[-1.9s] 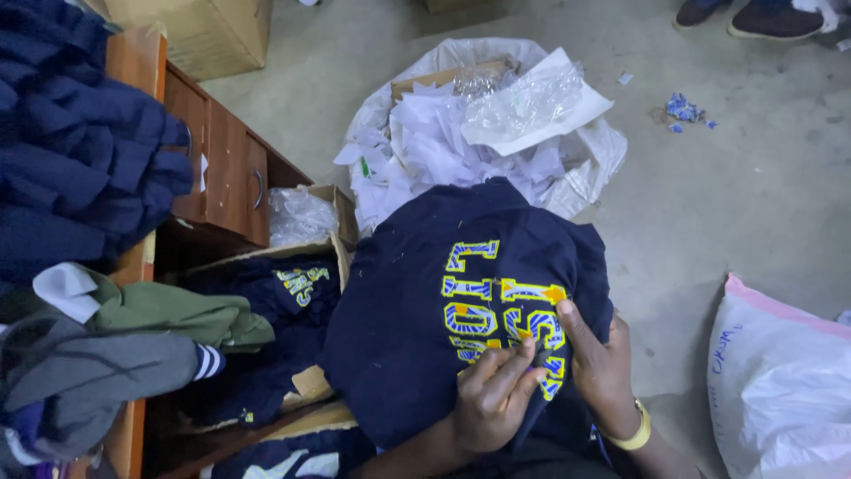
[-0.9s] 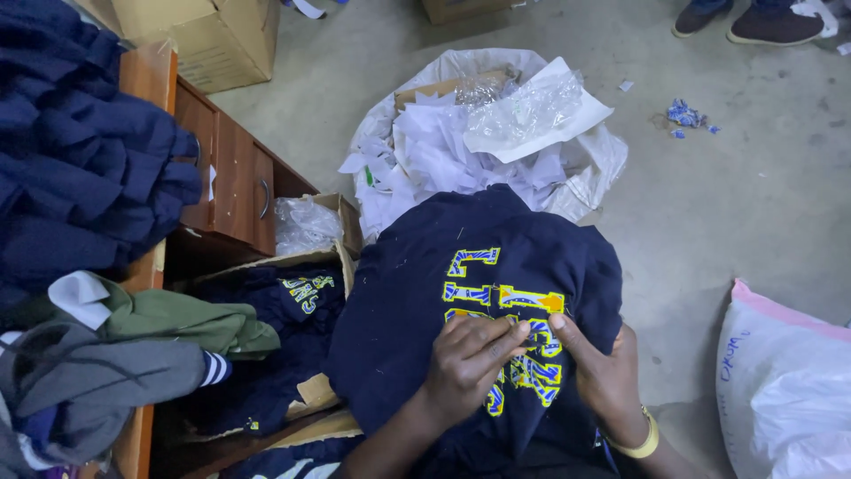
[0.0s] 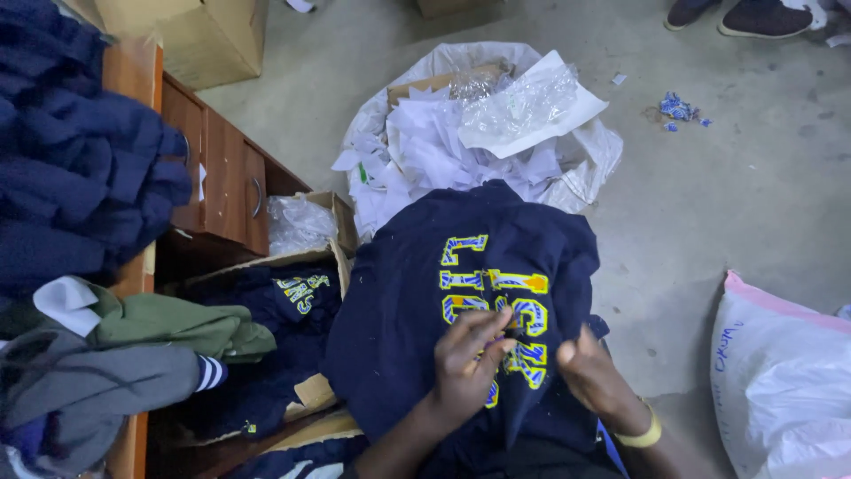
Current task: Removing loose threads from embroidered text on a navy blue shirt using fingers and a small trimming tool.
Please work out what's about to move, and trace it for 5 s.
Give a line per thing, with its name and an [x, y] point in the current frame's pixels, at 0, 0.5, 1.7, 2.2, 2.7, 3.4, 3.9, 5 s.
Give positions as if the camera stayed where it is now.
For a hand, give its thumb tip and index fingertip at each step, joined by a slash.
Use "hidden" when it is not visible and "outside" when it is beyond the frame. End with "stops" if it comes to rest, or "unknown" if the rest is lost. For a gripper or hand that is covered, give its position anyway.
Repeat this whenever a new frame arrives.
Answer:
small dark thread snips: [512, 330] [511, 366] [510, 365] [506, 359] [499, 360] [505, 361] [505, 358] [522, 382]
left hand: [512, 340]/[509, 312] [508, 384]/[507, 362] [497, 361]/[506, 350] [497, 361]/[502, 348] [493, 362]/[490, 344] [489, 364]/[501, 352] [488, 361]/[499, 347] [512, 388]/[518, 374]
right hand: [551, 340]/[540, 315] [558, 334]/[541, 307] [559, 373]/[548, 336] [563, 356]/[548, 334] [561, 331]/[535, 313] [557, 331]/[534, 317] [557, 329]/[530, 314] [546, 346]/[536, 317]

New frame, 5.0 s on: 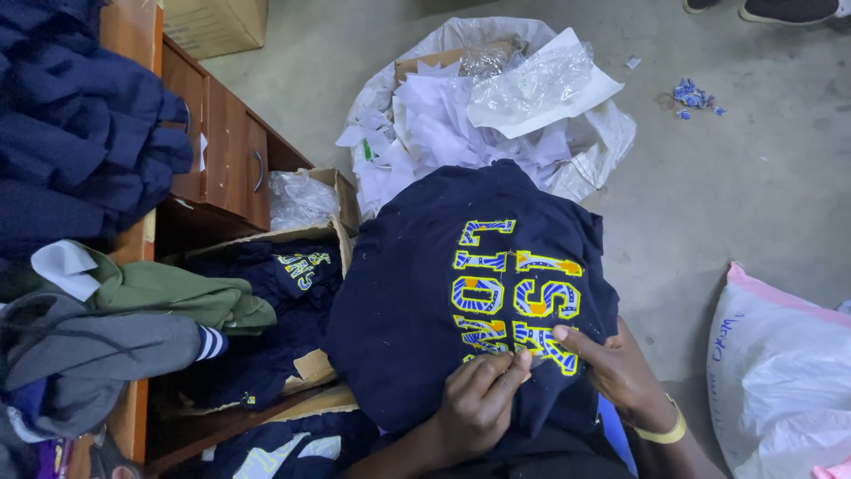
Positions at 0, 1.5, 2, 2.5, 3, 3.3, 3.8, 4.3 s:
small dark thread snips: [532, 362] [524, 337] [510, 309] [516, 307] [511, 315] [512, 318] stops
left hand: [521, 369]/[528, 354] [520, 348]/[519, 325] [507, 322]/[496, 298] [516, 320]/[506, 301] [509, 327]/[494, 306] [512, 328]/[496, 309] [510, 337]/[498, 313] [513, 337]/[500, 313]
right hand: [556, 326]/[546, 298] [622, 309]/[549, 308] [570, 318]/[528, 299] [571, 343]/[559, 330] [574, 352]/[542, 322] [579, 350]/[549, 323] [559, 349]/[532, 313] [557, 348]/[543, 318]

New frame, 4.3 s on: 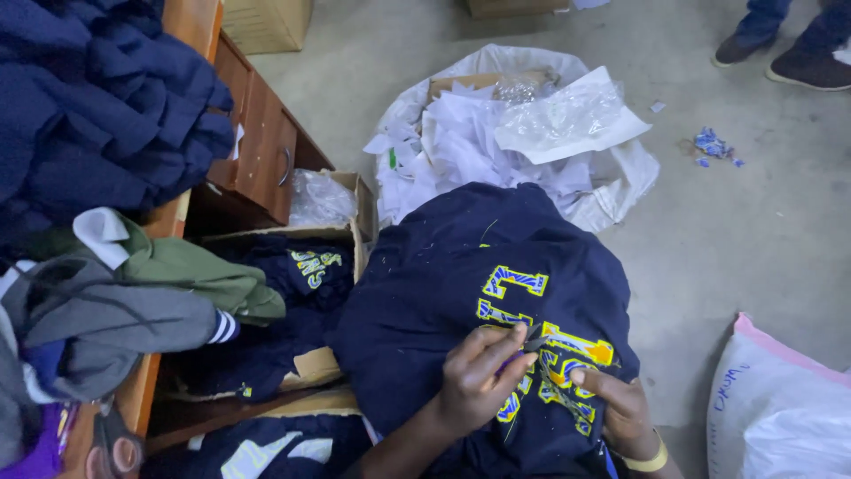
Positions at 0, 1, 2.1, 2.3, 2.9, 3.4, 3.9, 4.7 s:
navy shirt with embroidered ISK LIONS lettering: [489, 319] [489, 319] [506, 325] [504, 324] [490, 317] [476, 317] stops
small dark thread snips: [535, 342] [554, 356] [564, 353] [558, 342] [497, 280] [533, 385] [501, 353] [489, 368]
left hand: [532, 355]/[523, 330] [550, 363]/[549, 342] [556, 355]/[564, 341] [552, 342]/[560, 332] [494, 295]/[499, 273] [525, 388]/[535, 369] [494, 352]/[499, 337] [486, 375]/[488, 357]
right hand: [570, 372]/[558, 342] [608, 358]/[619, 324] [604, 370]/[595, 343] [604, 373]/[596, 344] [583, 363]/[613, 319] [579, 349]/[551, 312] [584, 355]/[561, 326] [585, 353]/[567, 333]

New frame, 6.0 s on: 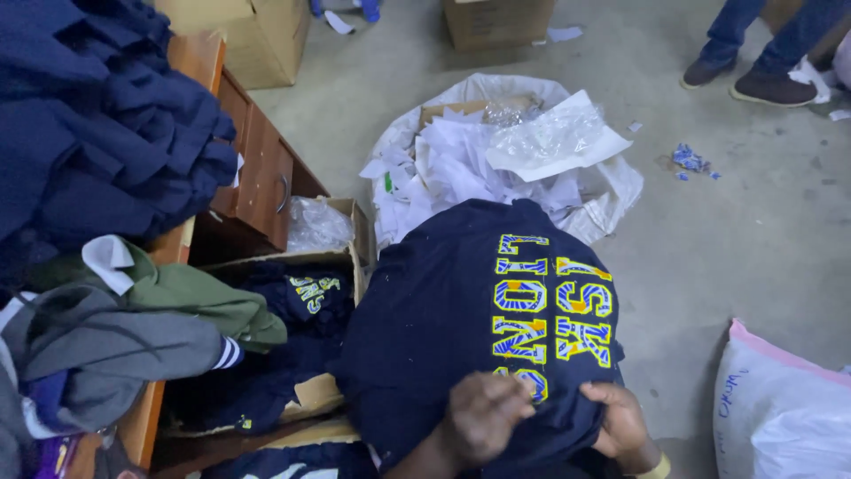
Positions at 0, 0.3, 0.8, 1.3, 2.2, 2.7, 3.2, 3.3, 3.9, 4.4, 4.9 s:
small dark thread snips: [531, 398] [545, 398] [514, 381] [503, 375] [526, 373] [524, 385] [508, 407] [512, 409] [506, 406] [516, 387] [527, 381]
left hand: [527, 400]/[528, 382] [539, 409]/[540, 387] [514, 393]/[514, 375] [495, 378]/[500, 367] [514, 382]/[523, 369] [522, 392]/[520, 372] [504, 409]/[501, 394] [507, 409]/[506, 396] [506, 409]/[501, 391] [513, 395]/[509, 371] [522, 389]/[527, 370]
right hand: [581, 384]/[556, 364] [572, 379]/[548, 355] [575, 378]/[559, 352] [577, 374]/[563, 352] [581, 381]/[559, 354] [577, 373]/[561, 350] [585, 372]/[556, 353] [587, 374]/[561, 356] [590, 379]/[566, 361] [577, 407]/[551, 371] [564, 342]/[554, 300]

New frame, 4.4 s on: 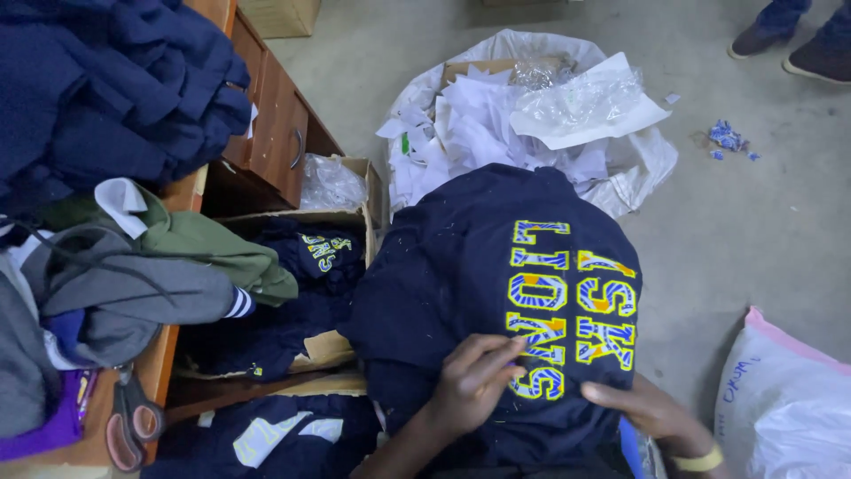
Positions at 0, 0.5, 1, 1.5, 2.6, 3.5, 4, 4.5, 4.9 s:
navy shirt with embroidered ISK LIONS lettering: [495, 311] [494, 303] [504, 295] [504, 295] [500, 303] [499, 299] stops
small dark thread snips: [525, 358] [536, 352] [542, 312] [544, 312] [536, 316] [533, 308] [541, 326] [557, 330] [554, 329]
left hand: [521, 365]/[519, 341] [530, 360]/[538, 341] [538, 315]/[541, 297] [534, 313]/[545, 299] [521, 315]/[536, 308] [513, 313]/[528, 303] [535, 331]/[535, 309] [547, 333]/[553, 316] [547, 333]/[549, 316]
right hand: [585, 381]/[560, 345] [578, 316]/[571, 274] [610, 300]/[577, 281] [607, 312]/[580, 285] [612, 325]/[581, 300] [616, 315]/[584, 294] [605, 306]/[583, 279] [597, 319]/[586, 283] [597, 321]/[587, 285]

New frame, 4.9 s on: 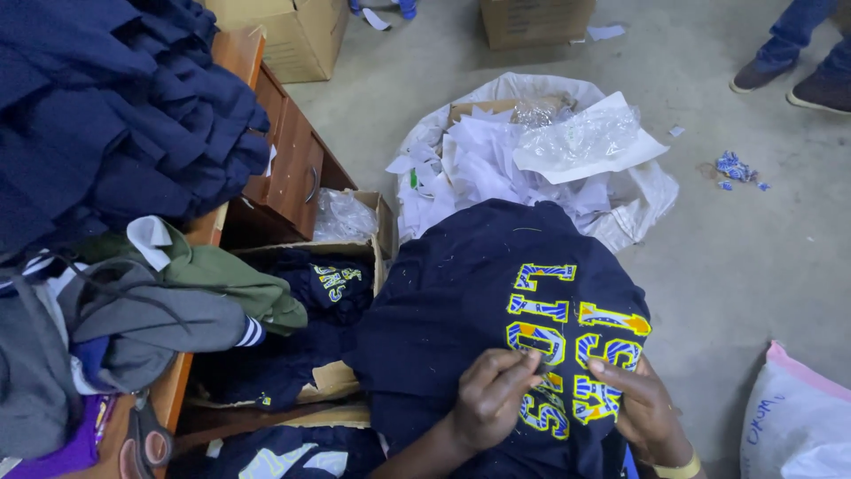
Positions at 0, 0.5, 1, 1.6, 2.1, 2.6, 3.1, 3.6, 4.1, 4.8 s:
small dark thread snips: [543, 369] [546, 370] [507, 331] [538, 356] [554, 365] [523, 330] [557, 364] stops
left hand: [538, 372]/[536, 356] [539, 371]/[539, 354] [512, 345]/[507, 321] [535, 363]/[534, 348] [544, 372]/[544, 355] [522, 344]/[518, 324] [547, 368]/[548, 345] [529, 368]/[548, 352] [536, 358]/[544, 346] [544, 366]/[547, 351]
right hand: [589, 360]/[579, 324] [589, 366]/[579, 329] [602, 366]/[582, 326] [593, 370]/[575, 332] [596, 367]/[572, 326] [587, 375]/[571, 332] [586, 378]/[580, 331] [583, 385]/[571, 339] [581, 390]/[571, 348] [601, 376]/[575, 343]

